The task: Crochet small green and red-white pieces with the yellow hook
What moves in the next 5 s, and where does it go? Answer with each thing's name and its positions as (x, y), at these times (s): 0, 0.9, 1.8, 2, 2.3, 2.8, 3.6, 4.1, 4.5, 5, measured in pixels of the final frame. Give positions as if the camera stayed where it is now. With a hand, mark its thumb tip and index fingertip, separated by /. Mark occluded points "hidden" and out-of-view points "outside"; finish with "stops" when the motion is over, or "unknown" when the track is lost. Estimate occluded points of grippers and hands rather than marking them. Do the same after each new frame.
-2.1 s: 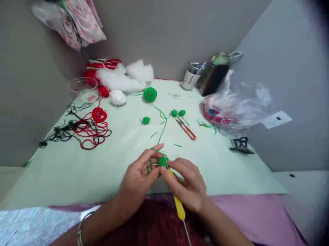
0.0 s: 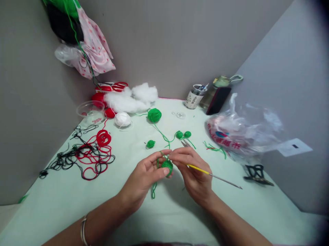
yellow-handled crochet hook: (200, 170) (182, 147) (178, 151) (180, 149) (181, 152) (179, 148) (183, 156) (213, 198) (217, 230) (213, 207)
round green crochet piece: (167, 167) (162, 158) (161, 158) (161, 159) (161, 159) (162, 163) (162, 167) (170, 193) (174, 202) (168, 200)
left hand: (173, 167)/(172, 152) (168, 162)/(162, 139) (168, 161)/(169, 144) (167, 161)/(166, 145) (167, 162)/(165, 144) (170, 165)/(163, 144) (167, 171)/(162, 146) (176, 201)/(161, 153) (180, 206)/(163, 156) (169, 191)/(168, 161)
right hand: (175, 160)/(167, 158) (170, 149)/(166, 151) (165, 151)/(157, 149) (164, 151)/(159, 147) (164, 154)/(160, 151) (164, 153)/(163, 153) (174, 163)/(170, 162) (185, 191)/(179, 190) (184, 197)/(177, 198) (187, 197)/(180, 196)

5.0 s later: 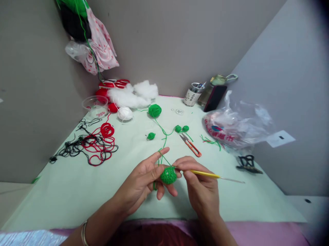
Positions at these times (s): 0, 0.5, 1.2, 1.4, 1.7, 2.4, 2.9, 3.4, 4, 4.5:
yellow-handled crochet hook: (205, 174) (205, 168) (209, 171) (206, 166) (200, 172) (202, 167) (187, 215) (211, 182) (209, 179) (201, 169)
round green crochet piece: (168, 176) (169, 174) (163, 174) (167, 180) (163, 174) (161, 176) (168, 175) (163, 178) (161, 176) (167, 178)
left hand: (169, 164)/(168, 147) (170, 167)/(164, 146) (163, 164)/(168, 151) (168, 174)/(171, 153) (174, 183)/(165, 148) (172, 183)/(168, 167) (166, 169)/(168, 155) (166, 174)/(166, 152) (161, 166)/(171, 158) (175, 185)/(171, 160)
right hand: (184, 170)/(178, 168) (186, 166)/(182, 165) (191, 166)/(187, 164) (192, 168)/(185, 168) (179, 171)/(174, 170) (185, 168)/(177, 172) (172, 185)/(164, 182) (188, 176)/(181, 174) (186, 172)/(181, 170) (187, 168)/(180, 169)

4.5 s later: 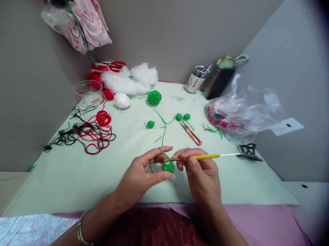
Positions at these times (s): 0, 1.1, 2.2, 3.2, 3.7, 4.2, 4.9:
yellow-handled crochet hook: (205, 157) (206, 150) (212, 185) (215, 179) (207, 170) (208, 155) (183, 206)
left hand: (175, 173)/(172, 149) (177, 178)/(177, 145) (169, 174)/(172, 145) (169, 166)/(166, 144) (169, 167)/(170, 145) (170, 174)/(169, 143) (170, 165)/(168, 145)
right hand: (189, 157)/(181, 157) (193, 152)/(187, 157) (180, 174)/(170, 176) (187, 168)/(181, 165) (185, 163)/(179, 162) (194, 157)/(186, 162) (173, 174)/(161, 172)

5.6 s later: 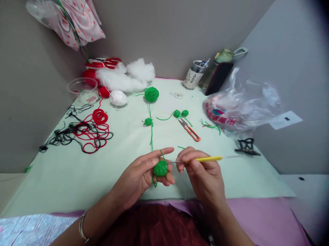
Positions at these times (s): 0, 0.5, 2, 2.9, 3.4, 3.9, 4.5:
yellow-handled crochet hook: (207, 159) (202, 167) (182, 201) (202, 157) (196, 156) (205, 161) (207, 161)
round green crochet piece: (161, 169) (165, 169) (161, 162) (161, 173) (159, 174) (164, 170) (162, 169)
left hand: (162, 157)/(174, 150) (173, 179)/(171, 149) (165, 161)/(167, 150) (164, 168)/(173, 152) (163, 167)/(175, 157) (172, 176)/(173, 149) (169, 172)/(173, 148)
right hand: (190, 159)/(182, 161) (180, 166)/(171, 165) (170, 171)/(156, 170) (191, 157)/(185, 160) (189, 156)/(183, 162) (188, 161)/(181, 162) (186, 162)/(178, 166)

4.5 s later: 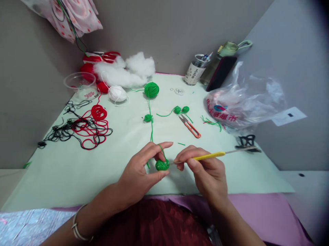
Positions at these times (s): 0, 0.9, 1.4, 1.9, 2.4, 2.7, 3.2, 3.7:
yellow-handled crochet hook: (209, 156) (183, 209) (192, 205) (216, 177) (203, 155) (213, 182) (204, 148) (212, 170)
round green crochet piece: (162, 165) (168, 160) (168, 161) (162, 167) (163, 171) (169, 168) (168, 167) (165, 167)
left hand: (169, 169)/(174, 144) (167, 155)/(167, 140) (174, 163)/(168, 139) (169, 165)/(171, 143) (166, 158)/(179, 152) (179, 178)/(176, 147) (175, 174)/(176, 153) (178, 173)/(173, 151)
right hand: (187, 158)/(179, 162) (174, 176)/(165, 177) (174, 174)/(166, 169) (186, 170)/(182, 167) (194, 155)/(188, 160) (180, 167)/(174, 165) (192, 153)/(184, 158) (184, 169)/(174, 170)

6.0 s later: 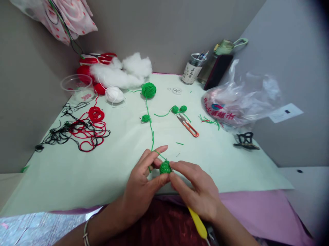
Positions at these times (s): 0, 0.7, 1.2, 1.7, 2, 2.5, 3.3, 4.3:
yellow-handled crochet hook: (196, 220) (184, 208) (219, 192) (211, 166) (209, 164) (205, 157) (214, 168) (191, 214)
round green crochet piece: (166, 168) (167, 164) (163, 169) (154, 174) (167, 171) (164, 165) (163, 166) (167, 171)
left hand: (173, 170)/(169, 148) (171, 166)/(167, 143) (166, 167)/(170, 145) (160, 160)/(175, 158) (171, 170)/(173, 153) (171, 170)/(168, 146) (172, 170)/(169, 149) (168, 164)/(171, 150)
right hand: (171, 177)/(167, 172) (173, 172)/(161, 174) (183, 177)/(179, 174) (191, 167)/(186, 166) (190, 164)/(184, 164) (188, 158)/(182, 159) (185, 165)/(177, 167) (173, 176)/(161, 178)

